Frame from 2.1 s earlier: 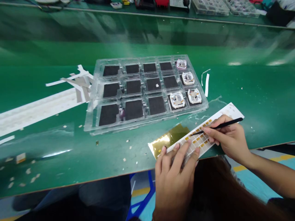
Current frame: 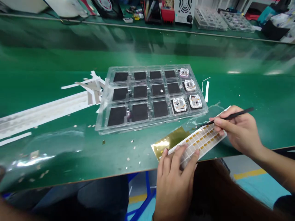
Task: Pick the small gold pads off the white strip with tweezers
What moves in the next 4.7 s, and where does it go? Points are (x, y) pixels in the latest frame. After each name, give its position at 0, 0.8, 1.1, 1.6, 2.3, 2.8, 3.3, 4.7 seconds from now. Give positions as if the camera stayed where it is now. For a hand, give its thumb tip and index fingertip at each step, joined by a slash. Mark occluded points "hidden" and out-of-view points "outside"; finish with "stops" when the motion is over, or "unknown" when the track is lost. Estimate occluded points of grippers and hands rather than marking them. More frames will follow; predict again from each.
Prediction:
black tweezers: (224, 118) (216, 133) (216, 132) (216, 132) (215, 131) (215, 131) (214, 130) (208, 118)
left hand: (192, 163)/(199, 152) (191, 114)/(186, 125) (192, 115)/(182, 125) unknown
right hand: (213, 122)/(221, 120) (206, 137)/(213, 135) (206, 137)/(213, 134) (205, 136)/(213, 134) (206, 135)/(213, 133) (205, 134)/(212, 132) (205, 134)/(212, 132) (200, 121)/(206, 117)

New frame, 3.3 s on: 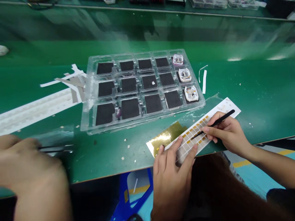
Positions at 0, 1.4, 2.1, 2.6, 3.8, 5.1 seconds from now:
black tweezers: (213, 125) (206, 111) (206, 111) (206, 110) (220, 130) (220, 130)
white strip with gold pads: (203, 128) (206, 135) (206, 134) (206, 135) (202, 128) (202, 128)
left hand: (189, 164)/(198, 150) (189, 160)/(192, 146) (190, 161)/(192, 146) (189, 160)/(193, 146) (197, 164)/(201, 148) (193, 164)/(197, 149)
right hand: (203, 129)/(211, 126) (197, 116)/(204, 110) (196, 117)/(203, 111) (196, 115)/(202, 112) (209, 135)/(218, 133) (207, 137)/(216, 133)

